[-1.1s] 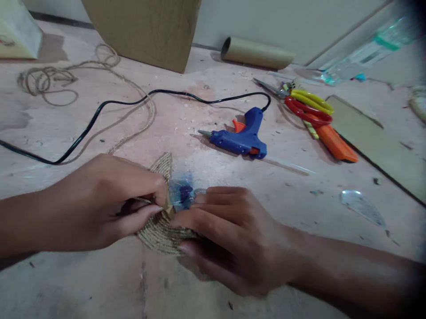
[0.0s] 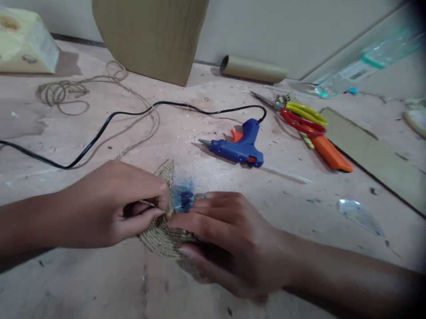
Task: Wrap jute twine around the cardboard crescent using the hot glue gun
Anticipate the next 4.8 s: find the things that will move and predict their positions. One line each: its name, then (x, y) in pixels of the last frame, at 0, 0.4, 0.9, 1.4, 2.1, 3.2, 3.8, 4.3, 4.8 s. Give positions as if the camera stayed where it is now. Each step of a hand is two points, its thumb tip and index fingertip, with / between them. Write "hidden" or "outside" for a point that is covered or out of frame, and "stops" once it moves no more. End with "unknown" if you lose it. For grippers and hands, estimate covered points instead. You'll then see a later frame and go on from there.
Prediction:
left hand: (158, 202)/(152, 219) (156, 204)/(151, 219) (157, 201)/(152, 218) (156, 202)/(151, 220) (157, 203)/(152, 220) (166, 203)/(154, 219) (155, 201)/(166, 206) (157, 202)/(166, 207) (163, 204)/(165, 202)
right hand: (180, 246)/(168, 230) (179, 249)/(166, 229) (180, 248)/(164, 227) (179, 248)/(164, 228) (209, 208)/(207, 216) (190, 230)/(178, 226) (183, 244)/(173, 232) (185, 244)/(164, 227) (256, 130)/(223, 134)

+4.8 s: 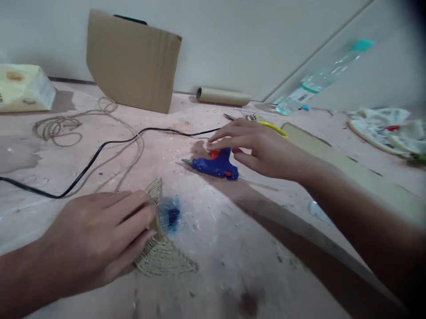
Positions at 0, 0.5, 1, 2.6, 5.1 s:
twine-covered cardboard crescent: (154, 248) (150, 236) (161, 237) (158, 237) hidden
blue hot glue gun: (216, 166) (224, 158) (232, 153) (233, 250) (237, 246)
left hand: (150, 222)/(153, 220) (149, 229)/(159, 211) (145, 236)/(174, 232) (154, 238)/(160, 236) unknown
right hand: (228, 149)/(202, 153) (222, 163)/(216, 154) (224, 162)/(229, 167) (218, 225)/(210, 224) (235, 220)/(227, 229)

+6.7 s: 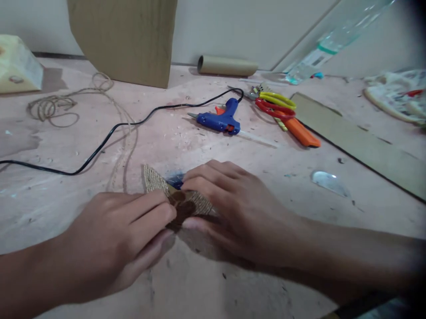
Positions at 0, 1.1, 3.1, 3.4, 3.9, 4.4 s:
twine-covered cardboard crescent: (177, 199) (171, 220) (177, 219) (169, 221) (166, 224) (164, 223)
jute twine: (126, 117) (143, 121) (143, 122) stops
left hand: (170, 225)/(167, 231) (151, 192)/(145, 208) (148, 194)/(149, 209) (150, 196)/(145, 210) (149, 193)/(146, 208) (162, 224)/(153, 209)
right hand: (180, 216)/(182, 197) (185, 232)/(182, 218) (211, 198)/(210, 197) (183, 208)/(168, 207) (179, 209)/(180, 228) (184, 215)/(178, 228)

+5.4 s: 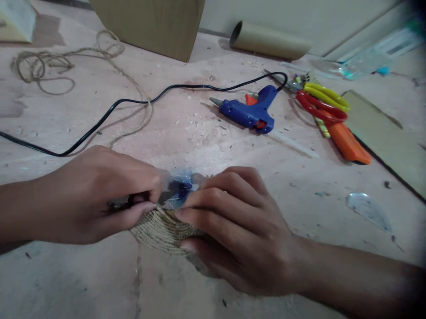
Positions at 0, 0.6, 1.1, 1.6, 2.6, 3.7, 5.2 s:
twine-covered cardboard crescent: (166, 232) (167, 233) (164, 234) (164, 235) (163, 236) (164, 238) (193, 222)
left hand: (152, 193)/(139, 210) (151, 196)/(137, 211) (151, 196)/(135, 211) (151, 197)/(136, 212) (153, 199)/(139, 213) (148, 199)/(135, 214) (179, 252)/(170, 216)
right hand: (181, 235)/(178, 219) (184, 229)/(179, 223) (188, 230)/(176, 229) (187, 232)/(174, 229) (185, 237)/(163, 224) (181, 237)/(159, 218) (292, 69)/(292, 108)

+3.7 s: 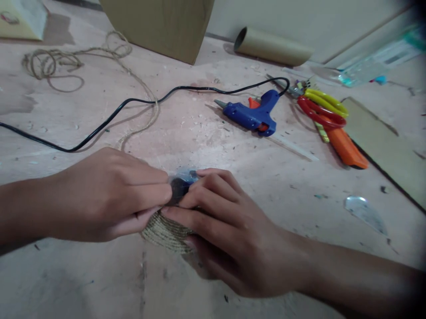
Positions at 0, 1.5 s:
twine-covered cardboard crescent: (170, 234) (197, 220)
left hand: (154, 196)/(142, 211) (183, 249)/(175, 214)
right hand: (186, 233)/(165, 215) (296, 74)/(295, 112)

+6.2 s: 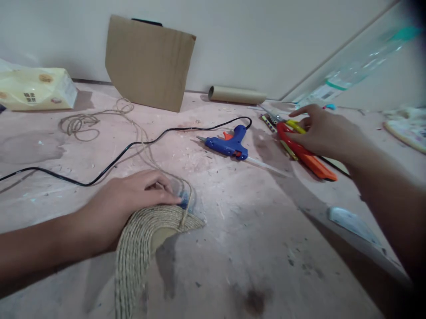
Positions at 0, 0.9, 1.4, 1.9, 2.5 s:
twine-covered cardboard crescent: (146, 232) (158, 216) (170, 214) stops
blue hot glue gun: (228, 145) (231, 145) (243, 136) (230, 138) (258, 138)
jute twine: (145, 142) (137, 134) (122, 128) (123, 131) (124, 133)
yellow-handled snips: (290, 125) (299, 127) (299, 127) (299, 127) hidden
left hand: (171, 198)/(174, 206) (154, 205)/(130, 213) (169, 234)/(153, 234) (133, 235)/(144, 231) (142, 241)/(156, 223)
right hand: (267, 128)/(284, 120) (238, 143)/(215, 142) (236, 153)/(236, 153) (231, 152)/(235, 158) (259, 150)/(255, 152)

